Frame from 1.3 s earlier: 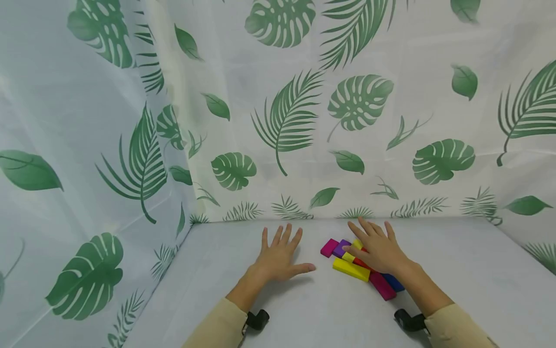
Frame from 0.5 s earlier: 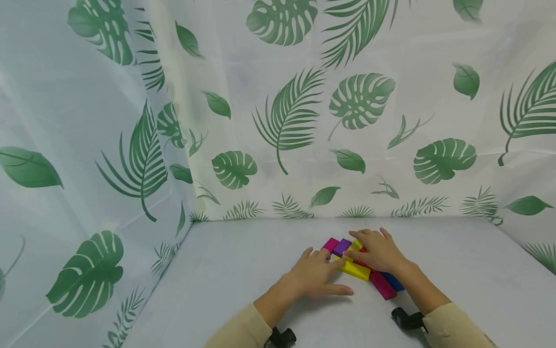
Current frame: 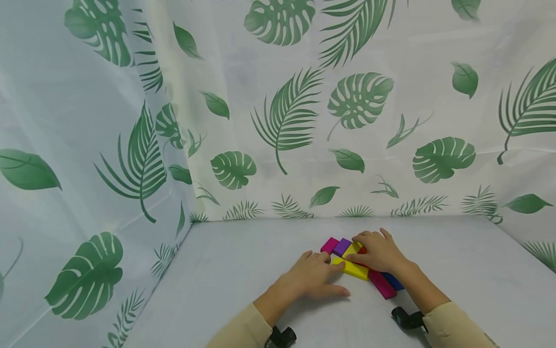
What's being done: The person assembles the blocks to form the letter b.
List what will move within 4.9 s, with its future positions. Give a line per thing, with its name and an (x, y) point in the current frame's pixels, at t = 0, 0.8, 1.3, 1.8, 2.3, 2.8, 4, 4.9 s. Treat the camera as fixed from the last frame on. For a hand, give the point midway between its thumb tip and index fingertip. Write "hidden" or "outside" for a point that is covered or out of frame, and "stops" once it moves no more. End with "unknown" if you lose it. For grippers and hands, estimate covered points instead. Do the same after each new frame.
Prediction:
yellow block: (351, 268) (343, 273) (345, 276) (344, 284) (346, 285) (344, 290) (334, 285) (303, 279)
yellow block: (352, 250) (351, 252) (351, 251) (351, 251) (351, 251) (351, 251) (351, 246) (335, 241)
left hand: (357, 278) (345, 276) (350, 283) (350, 292) (354, 293) (352, 296) (345, 291) (314, 283)
right hand: (358, 249) (358, 251) (357, 251) (358, 251) (358, 253) (358, 251) (358, 246) (341, 241)

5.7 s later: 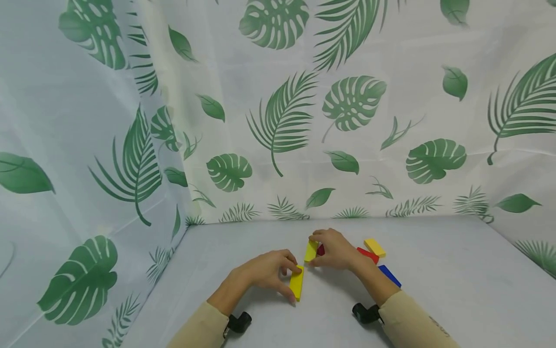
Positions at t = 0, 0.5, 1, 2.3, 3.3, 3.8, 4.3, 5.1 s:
yellow block: (296, 283) (297, 289) (296, 296) (297, 301) (296, 306) stops
yellow block: (310, 251) (307, 259) (304, 265) hidden (298, 270) stops
left hand: (308, 284) (309, 291) (308, 299) (308, 304) stops
right hand: (317, 252) (313, 260) (311, 267) unknown

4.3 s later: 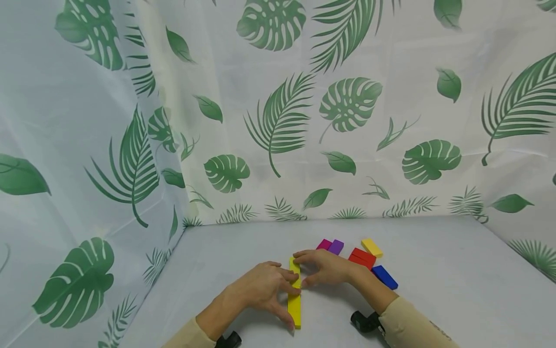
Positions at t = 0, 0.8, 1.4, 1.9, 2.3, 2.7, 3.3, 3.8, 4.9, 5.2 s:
magenta block: (323, 246) (323, 246) (323, 246) (323, 246) (323, 247) (322, 248) (321, 250) (317, 251) (310, 248) (308, 247)
right hand: (306, 273) (318, 246) (322, 242) (326, 240) (327, 246) (327, 249) (326, 250) (324, 252) (318, 248) (316, 247)

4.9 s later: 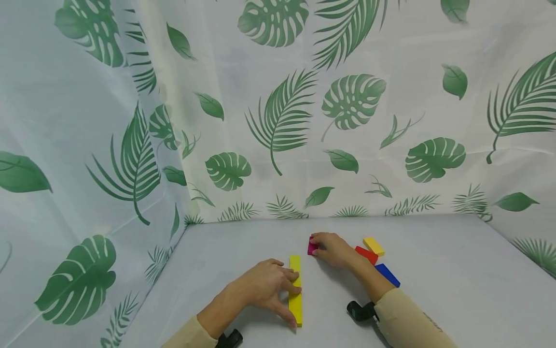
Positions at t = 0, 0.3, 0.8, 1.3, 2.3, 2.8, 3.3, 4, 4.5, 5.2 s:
magenta block: (312, 246) (310, 245) (306, 244) (304, 244) (300, 244) (299, 245) (297, 245) stops
right hand: (320, 246) (318, 246) (314, 244) (312, 243) (308, 243) unknown

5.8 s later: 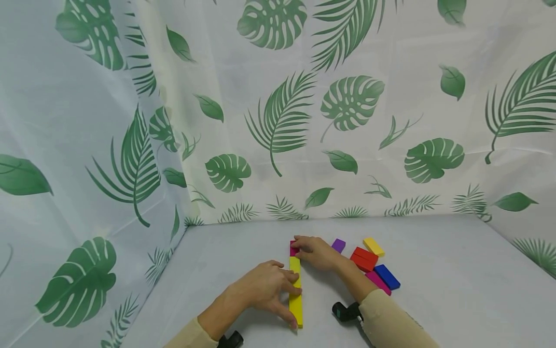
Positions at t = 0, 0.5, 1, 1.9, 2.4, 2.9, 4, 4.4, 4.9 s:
purple block: (339, 246) (339, 246) (339, 246) (339, 246) (339, 246) (336, 248) (333, 247) (329, 246) (318, 244)
right hand: (303, 249) (309, 242) (317, 237) (331, 236) (338, 240) (341, 243) (339, 245) (335, 245) (325, 245)

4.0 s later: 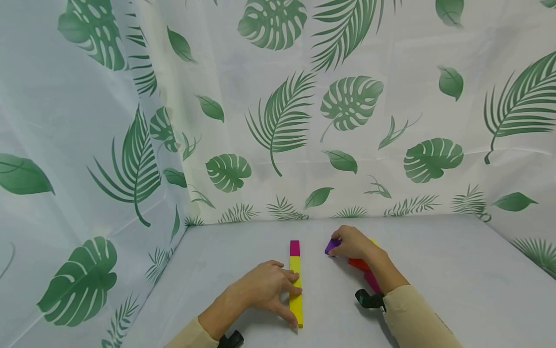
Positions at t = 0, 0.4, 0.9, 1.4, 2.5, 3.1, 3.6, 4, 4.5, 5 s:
purple block: (333, 246) (328, 246) (318, 244) (313, 242) (306, 236) (303, 234) (301, 233) (297, 233) stops
right hand: (339, 245) (335, 245) (325, 245) (321, 242) (316, 236) (313, 233) (312, 232) (308, 232) stops

